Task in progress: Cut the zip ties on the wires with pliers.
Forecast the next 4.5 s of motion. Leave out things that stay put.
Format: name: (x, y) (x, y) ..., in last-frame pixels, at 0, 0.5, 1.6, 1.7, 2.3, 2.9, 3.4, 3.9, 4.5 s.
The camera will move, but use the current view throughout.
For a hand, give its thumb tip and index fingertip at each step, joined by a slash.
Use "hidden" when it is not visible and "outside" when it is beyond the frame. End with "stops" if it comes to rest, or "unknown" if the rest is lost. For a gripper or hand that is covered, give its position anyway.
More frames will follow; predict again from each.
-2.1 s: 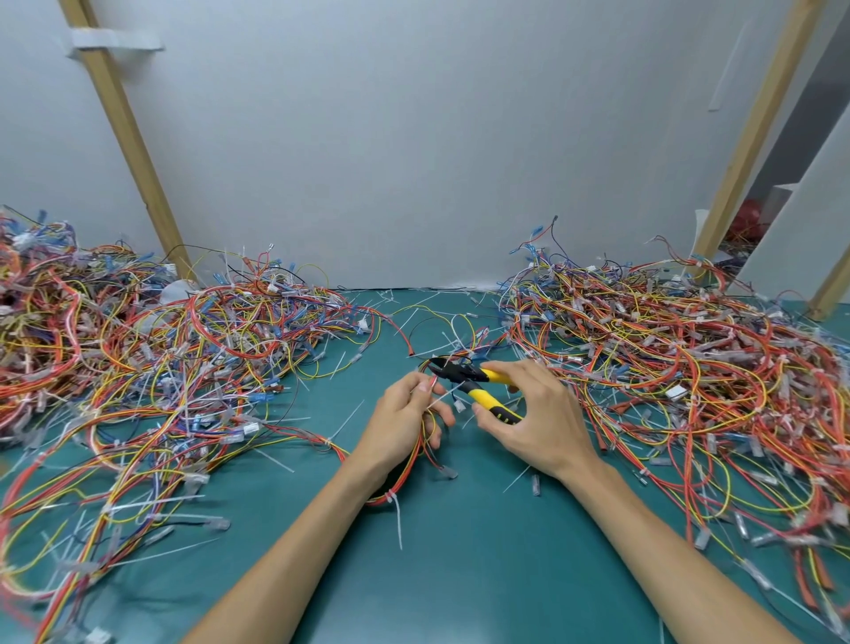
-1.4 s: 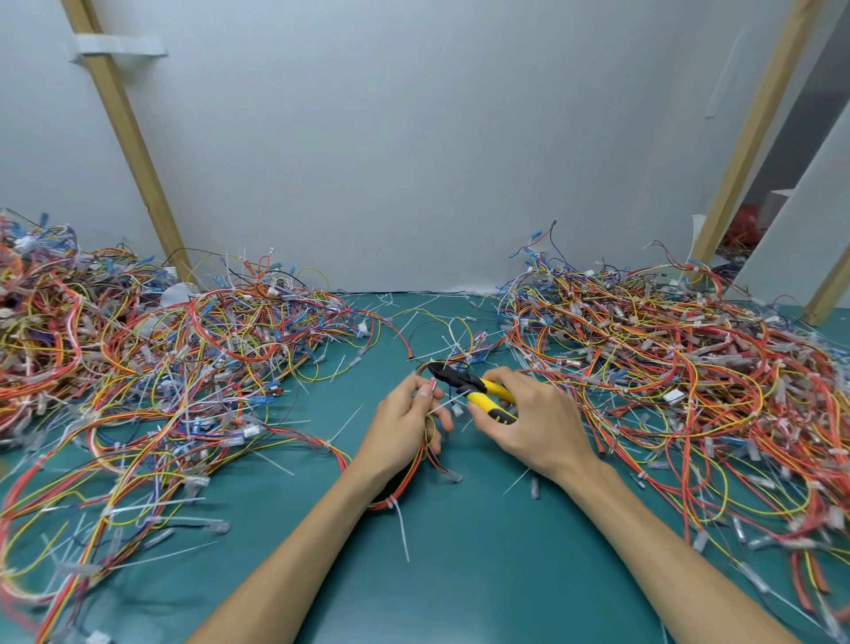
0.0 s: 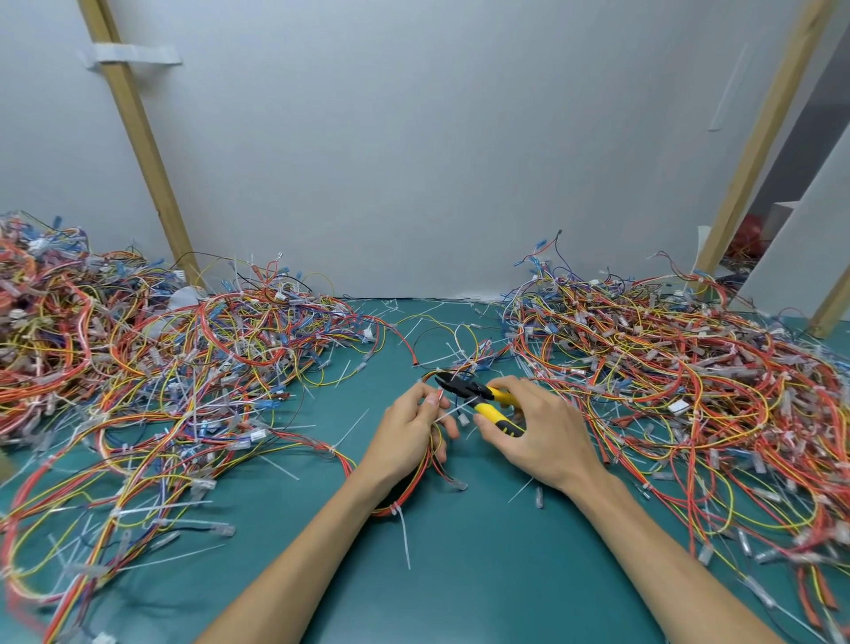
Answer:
yellow and black pliers: (483, 400) (485, 399) (485, 399) (486, 399) (497, 392) (488, 393) (483, 395) (486, 392) (498, 386)
red and yellow zip-tied wire harness: (421, 467) (423, 466) (422, 465) (423, 464) (426, 465) (437, 461) (438, 462) stops
left hand: (436, 394)/(445, 411) (436, 395)/(445, 411) (436, 394)/(445, 411) (438, 395)/(447, 412) (447, 402)/(461, 419) (447, 401)/(462, 394) (446, 401)/(456, 389) (448, 402)/(456, 392) (456, 410)/(466, 401)
right hand: (477, 418)/(489, 392) (480, 417)/(490, 391) (477, 415)/(484, 387) (479, 412)/(485, 384) (510, 411)/(501, 380) (481, 408)/(493, 388) (471, 412)/(485, 391) (480, 405)/(488, 381) (503, 408)/(504, 376)

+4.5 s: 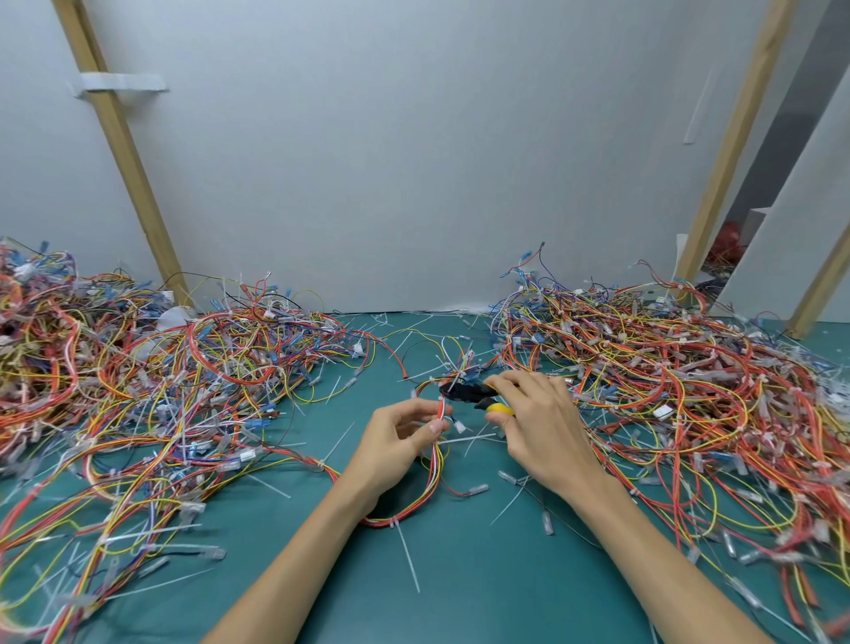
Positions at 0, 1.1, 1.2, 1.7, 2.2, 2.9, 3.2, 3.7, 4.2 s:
yellow and black pliers: (486, 397) (479, 402) (479, 404) (485, 411) (485, 411) (502, 396) (530, 396) (552, 370) (549, 370)
red and yellow zip-tied wire harness: (434, 475) (432, 475) (432, 476) (434, 477) (434, 477) (433, 475) (428, 473) (434, 481) (435, 497)
left hand: (445, 423)/(454, 413) (436, 418)/(449, 407) (437, 418)/(448, 408) (442, 423)/(453, 413) (442, 422)/(453, 413) (439, 417)/(452, 409) (430, 406)/(444, 402) (441, 415)/(422, 475) (459, 486)/(454, 480)
right hand: (491, 419)/(491, 387) (476, 411)/(477, 396) (473, 412)/(477, 401) (471, 413)/(509, 432) (472, 413)/(510, 433) (488, 406)/(515, 389) (523, 417)/(547, 388) (538, 366)/(545, 358) (536, 362)/(525, 382)

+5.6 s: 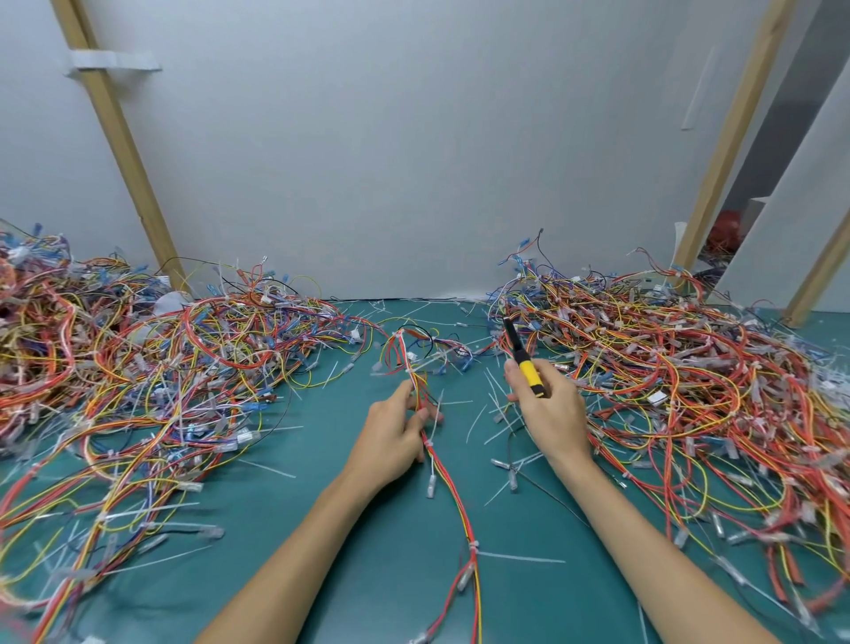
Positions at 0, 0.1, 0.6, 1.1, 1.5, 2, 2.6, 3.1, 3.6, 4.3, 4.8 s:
yellow and black pliers: (525, 363) (531, 361) (542, 370) (521, 379) (523, 385) (503, 392) (496, 391) (501, 397) (513, 390) (523, 411) (498, 430)
left hand: (420, 411)/(428, 410) (418, 410)/(423, 411) (424, 407)/(428, 408) (426, 410)/(436, 404) (428, 414)/(440, 401) (429, 413)/(438, 404) (430, 414)/(434, 405) (431, 414)/(440, 406) (432, 414)/(439, 405) (430, 415)/(439, 407) (432, 399)/(434, 404)
right hand: (511, 361)/(510, 383) (516, 358)/(509, 382) (537, 359)/(511, 382) (518, 360)/(489, 389) (513, 363)/(490, 400) (504, 401)/(475, 395) (504, 410)/(511, 416) (513, 416)/(528, 406) (515, 394)/(488, 376) (488, 383)/(500, 388) (471, 393)/(459, 413)

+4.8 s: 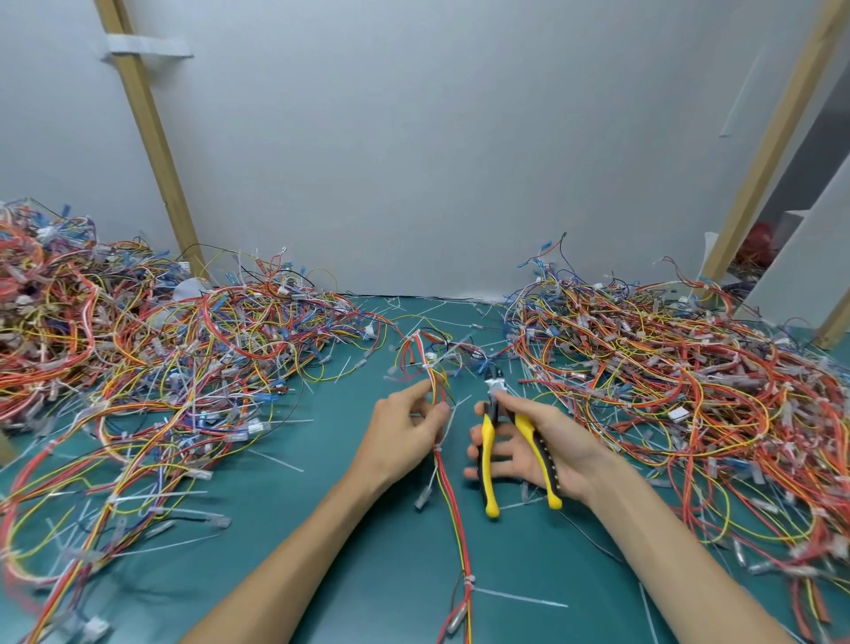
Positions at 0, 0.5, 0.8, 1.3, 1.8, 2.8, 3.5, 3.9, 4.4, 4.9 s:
yellow and black pliers: (511, 437) (517, 434) (513, 454) (513, 450) (497, 410) (486, 412) (494, 419) (496, 419) (494, 419) (489, 416)
red and yellow zip-tied wire harness: (440, 461) (429, 464) (437, 470) (440, 470) (438, 469) (427, 474) (422, 477) stops
left hand: (445, 401)/(446, 406) (432, 383)/(431, 407) (446, 397)/(448, 417) (448, 396)/(454, 415) (436, 388)/(444, 410) (446, 398)/(451, 425) (454, 406)/(461, 433) stops
right hand: (486, 398)/(472, 417) (504, 377)/(476, 421) (487, 398)/(472, 448) (488, 395)/(478, 447) (476, 411)/(487, 403) (466, 419)/(481, 408) (472, 418)/(500, 419) (487, 425)/(501, 419) (483, 422)/(501, 421) (482, 436)/(496, 419)

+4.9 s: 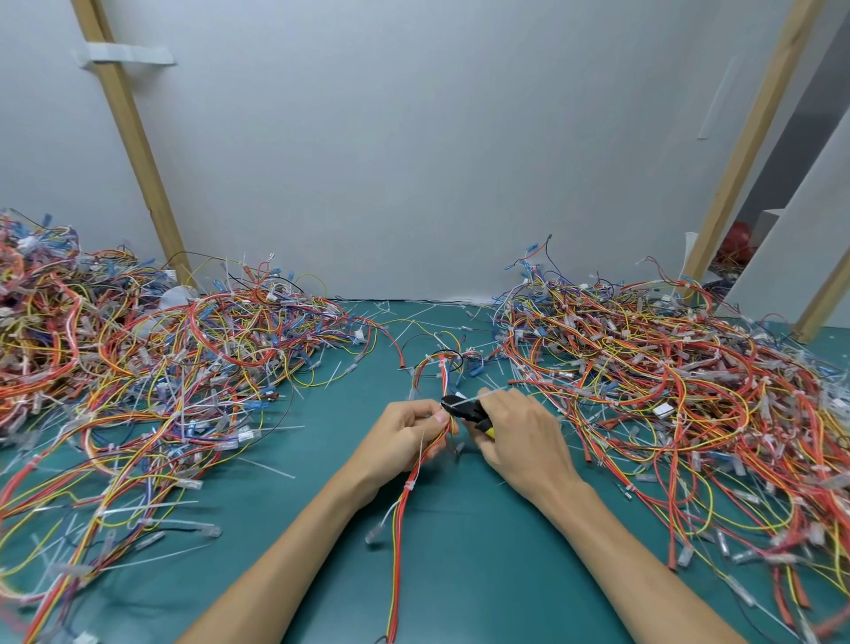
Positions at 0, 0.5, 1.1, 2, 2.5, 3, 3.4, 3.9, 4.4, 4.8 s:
left hand: (445, 412)/(453, 438) (449, 414)/(455, 439) (447, 415)/(456, 439) (450, 415)/(457, 437) (448, 410)/(455, 435) (450, 415)/(456, 436) (451, 410)/(459, 434) (443, 394)/(452, 415) (435, 398)/(438, 419) (441, 400)/(445, 421)
right hand: (473, 437)/(486, 420) (477, 427)/(486, 420) (480, 436)/(485, 416) (480, 437)/(492, 425) (476, 425)/(489, 421) (478, 426)/(488, 420) (476, 428)/(490, 423) (466, 427)/(472, 412) (479, 437)/(480, 410) (495, 431)/(506, 404)

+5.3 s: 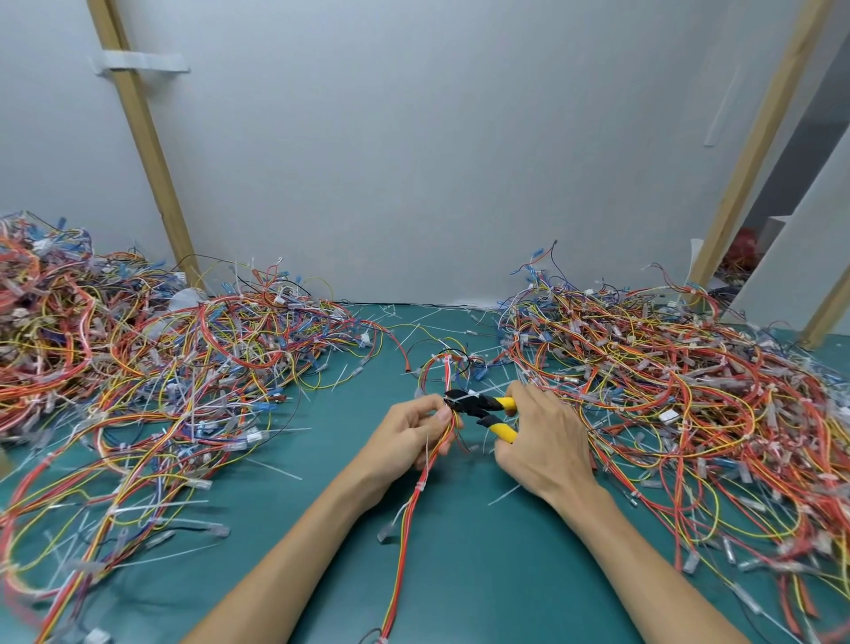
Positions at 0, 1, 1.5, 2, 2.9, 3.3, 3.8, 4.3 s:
yellow and black pliers: (490, 412) (489, 415) (492, 415) (490, 414) (510, 399) (535, 399) (520, 416) (507, 417)
red and yellow zip-tied wire harness: (421, 483) (421, 482) (423, 480) (424, 480) (441, 466) (451, 449) (452, 435) (452, 434)
left hand: (450, 409)/(456, 431) (449, 407)/(453, 430) (451, 409)/(457, 431) (451, 409)/(457, 431) (435, 395)/(445, 409) (432, 408)/(433, 396) (426, 390)/(422, 378) (415, 385)/(426, 393)
right hand: (498, 437)/(512, 418) (494, 438)/(496, 406) (494, 437)/(522, 435) (495, 437)/(515, 437) (496, 431)/(519, 435) (499, 407)/(511, 418) (493, 416)/(463, 431) (484, 424)/(434, 421)

